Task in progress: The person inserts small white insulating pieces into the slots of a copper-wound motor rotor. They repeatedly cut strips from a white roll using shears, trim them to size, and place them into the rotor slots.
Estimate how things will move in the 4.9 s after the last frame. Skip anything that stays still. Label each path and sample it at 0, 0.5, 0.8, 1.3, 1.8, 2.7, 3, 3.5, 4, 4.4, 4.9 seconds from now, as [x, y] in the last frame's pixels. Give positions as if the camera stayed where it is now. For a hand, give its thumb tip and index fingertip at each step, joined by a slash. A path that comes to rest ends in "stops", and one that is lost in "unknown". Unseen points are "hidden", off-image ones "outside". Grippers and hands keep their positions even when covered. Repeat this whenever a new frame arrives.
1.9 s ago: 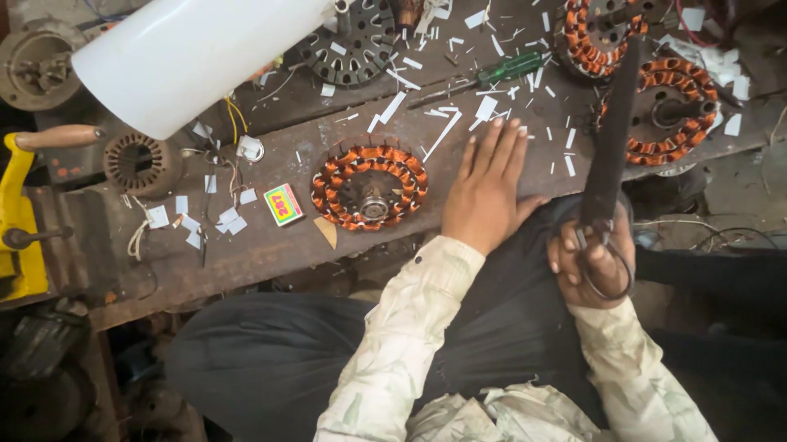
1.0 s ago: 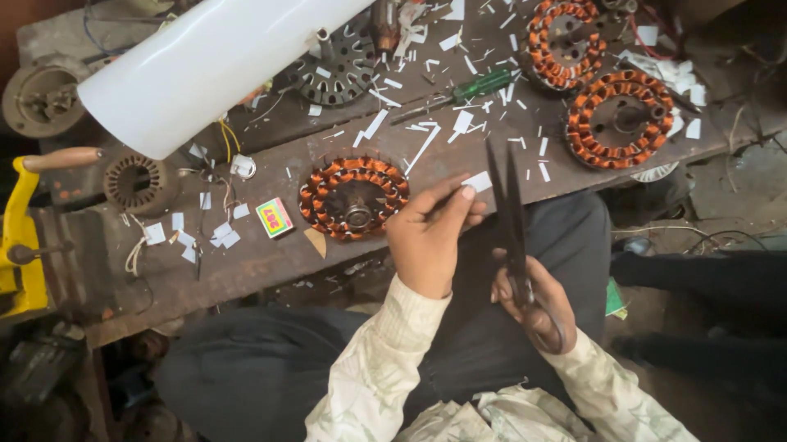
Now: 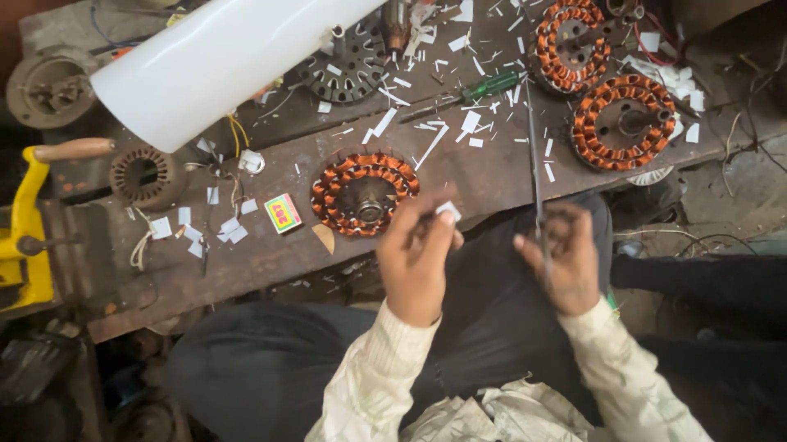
large metal shears: [539, 196] [496, 143] stops
small white insulating piece: [448, 212] [437, 262] [449, 284] [463, 337] [451, 358] [419, 322] [396, 291] [390, 280] [397, 271] [403, 314] [397, 330]
left hand: [449, 221]/[447, 198] [429, 270]/[427, 257] [441, 284]/[442, 271] [455, 333]/[456, 320] [443, 358]/[441, 354] [415, 327]/[407, 317] [390, 289]/[391, 277] [380, 282]/[380, 278] [389, 280]/[389, 272] [395, 313]/[399, 305] [384, 325]/[383, 321]
right hand: [517, 246]/[547, 210] [502, 184]/[509, 149] [463, 297]/[459, 280] [470, 351]/[468, 347] [465, 362]/[465, 357] [428, 328]/[429, 311] [433, 315]/[400, 299] [403, 284]/[401, 270] [409, 278]/[410, 264] [426, 324]/[408, 312] [414, 334]/[407, 326]

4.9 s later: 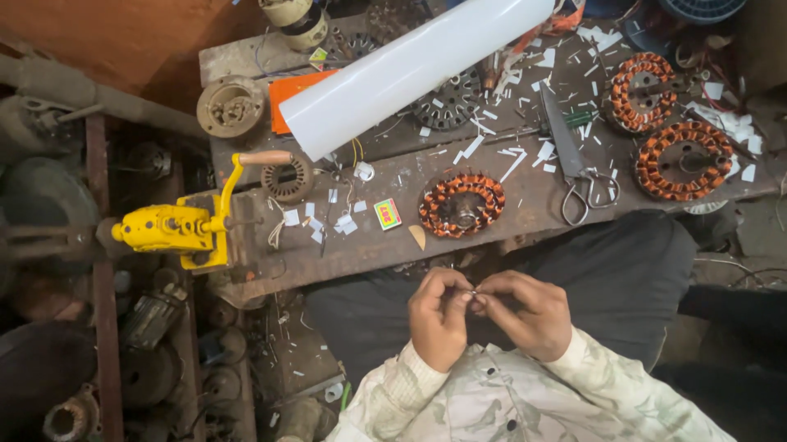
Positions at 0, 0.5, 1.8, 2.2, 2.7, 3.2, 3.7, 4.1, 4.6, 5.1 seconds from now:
small white insulating piece: [473, 292] [522, 275] [485, 205] [490, 212] [485, 215] [484, 214] [485, 210] [485, 210] [485, 213] [483, 222]
left hand: [464, 288]/[463, 285] [472, 267]/[464, 253] [457, 228]/[472, 209] [462, 230]/[474, 213] [459, 231]/[473, 216] [460, 231]/[474, 214] [462, 233]/[476, 213] [465, 231]/[478, 214] [473, 230]/[478, 214] [475, 231]/[445, 208]
right hand: [486, 297]/[483, 289] [526, 279]/[528, 271] [502, 221]/[494, 205] [498, 223]/[500, 213] [498, 230]/[492, 217] [493, 226]/[493, 216] [494, 221]/[493, 209] [497, 225]/[490, 210] [505, 226]/[493, 208] [492, 229]/[494, 207]

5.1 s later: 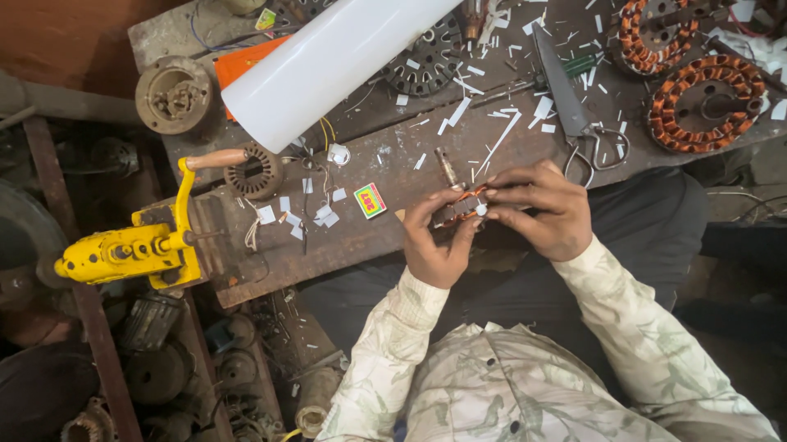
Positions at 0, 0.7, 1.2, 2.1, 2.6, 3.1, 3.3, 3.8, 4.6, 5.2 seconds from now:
large metal shears: [574, 122] [574, 122] [574, 122] [574, 122] [581, 123] [591, 125] [638, 134] [659, 143] [570, 232] [569, 222]
copper-wound rotor with shaft: [464, 206] [464, 209] [465, 219] [469, 222] [453, 186] [460, 195] stops
small white insulating piece: [481, 210] [481, 211] [477, 223] [476, 225] hidden hidden hidden hidden hidden hidden
small white insulating piece: [544, 108] [544, 108] [544, 108] [544, 108] [544, 108] [544, 108] [544, 108] [547, 120] [553, 141] [550, 142]
left hand: [473, 219]/[437, 199] [476, 221]/[441, 199] [477, 234]/[458, 213] [474, 242]/[467, 214] [436, 168]/[431, 147] [461, 194]/[440, 172] [559, 193]/[560, 166] [546, 108]/[533, 93] [541, 149]/[537, 138] [538, 149]/[535, 141]
right hand: [492, 216]/[493, 193] [492, 216]/[495, 197] [491, 230]/[498, 214] [479, 233]/[487, 218] [572, 160]/[581, 143] [595, 165]/[628, 120] [618, 188]/[658, 134] [633, 192]/[644, 148] [567, 283]/[542, 227] [549, 265]/[544, 214]

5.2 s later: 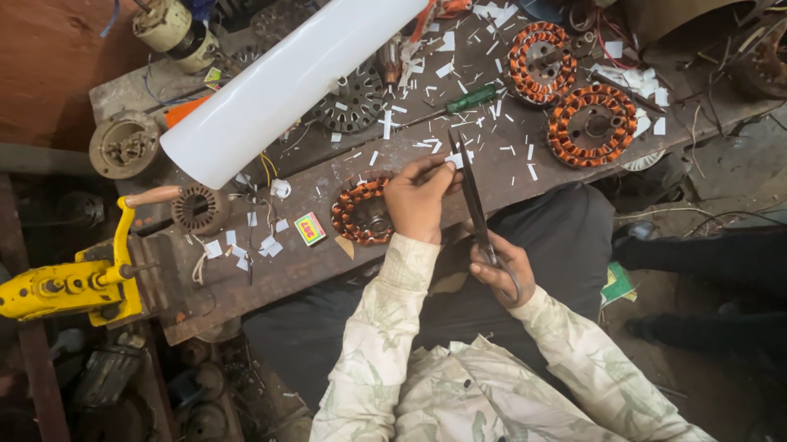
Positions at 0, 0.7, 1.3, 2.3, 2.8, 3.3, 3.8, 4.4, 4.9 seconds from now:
large metal shears: [481, 227] [479, 229] [498, 173] [443, 275] [454, 274] [449, 274] [453, 274] [496, 214] [464, 141]
small white insulating piece: [457, 160] [448, 167] [428, 271] [392, 227] [397, 229] [388, 226] [398, 220] [400, 247] [406, 269]
left hand: [447, 166]/[445, 160] [445, 178]/[432, 157] [430, 274]/[420, 265] [390, 236]/[384, 222] [395, 237]/[391, 225] [390, 232]/[382, 212] [398, 230]/[393, 219] [402, 253]/[393, 231] [403, 275]/[402, 266]
right hand: [474, 271]/[468, 226] [481, 274]/[466, 226] [486, 198]/[518, 178] [469, 333]/[448, 281] [468, 325]/[455, 280] [470, 330]/[452, 279] [467, 325]/[455, 276] [484, 244]/[505, 209] [478, 175]/[485, 143]

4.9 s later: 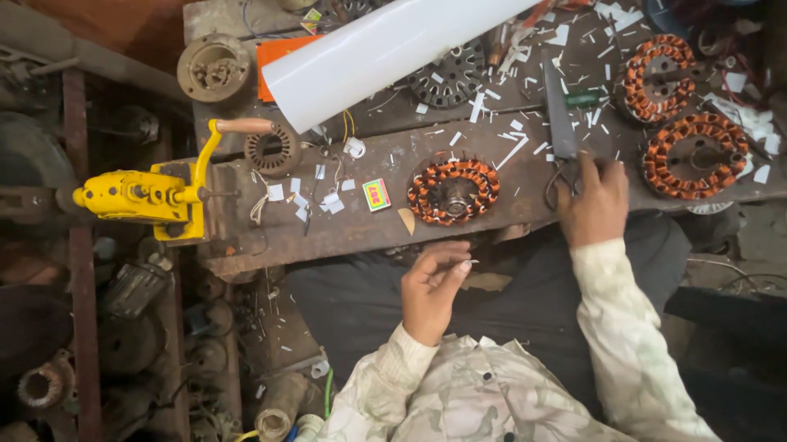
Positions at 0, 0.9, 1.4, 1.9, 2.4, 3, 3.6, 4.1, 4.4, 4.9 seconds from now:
copper-wound rotor with shaft: [454, 192] [454, 192] [454, 192] [454, 192] [454, 192] [454, 192] [456, 188] [418, 207] [418, 212] [436, 216]
small white insulating piece: [471, 262] [480, 288] [480, 288] [491, 288] [490, 297] [493, 287] [482, 180] [425, 275] [450, 240] [453, 223]
left hand: [464, 266]/[465, 257] [471, 289]/[476, 281] [468, 281]/[467, 283] [482, 291]/[479, 274] [477, 293]/[482, 290] [482, 283]/[482, 282] [454, 204]/[424, 180] [414, 208]/[387, 184] [418, 216]/[402, 189] [444, 227]/[436, 198]
right hand: [561, 183]/[582, 152] [493, 299]/[489, 289] [488, 291]/[486, 282] [506, 290]/[507, 281] [501, 308]/[496, 299] [501, 295]/[503, 280] [488, 183]/[490, 173] [429, 280]/[430, 269] [455, 242]/[456, 230] [463, 228]/[461, 226]

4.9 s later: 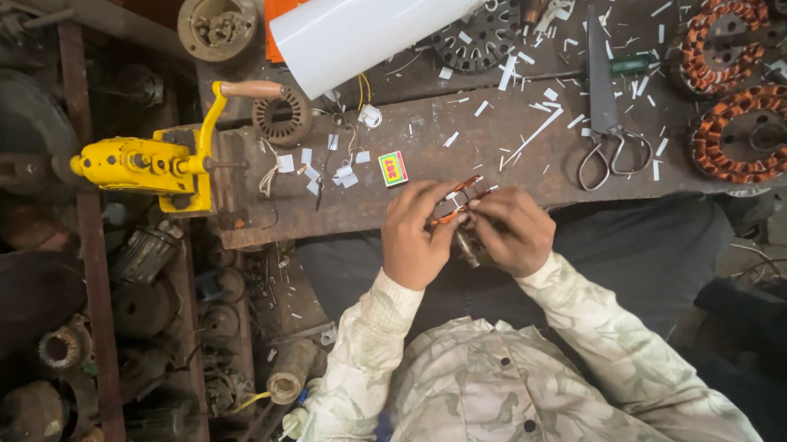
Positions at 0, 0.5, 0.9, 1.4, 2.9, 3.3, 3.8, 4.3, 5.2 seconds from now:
copper-wound rotor with shaft: [451, 205] [451, 205] [454, 189] [451, 185] [456, 201] [459, 199] [458, 198] [458, 198] [450, 204]
left hand: [459, 215]/[452, 183] [459, 215]/[454, 181] [450, 194]/[443, 186] [449, 193]/[442, 185] [449, 215]/[453, 213] [456, 213]/[456, 211] [459, 212]/[460, 212] [459, 212]/[445, 216] [455, 217]/[432, 185]
right hand: [479, 216]/[478, 215] [479, 221]/[493, 221] [483, 204]/[475, 188] [479, 204]/[484, 184] [477, 226]/[475, 212] [480, 223]/[475, 206] stops

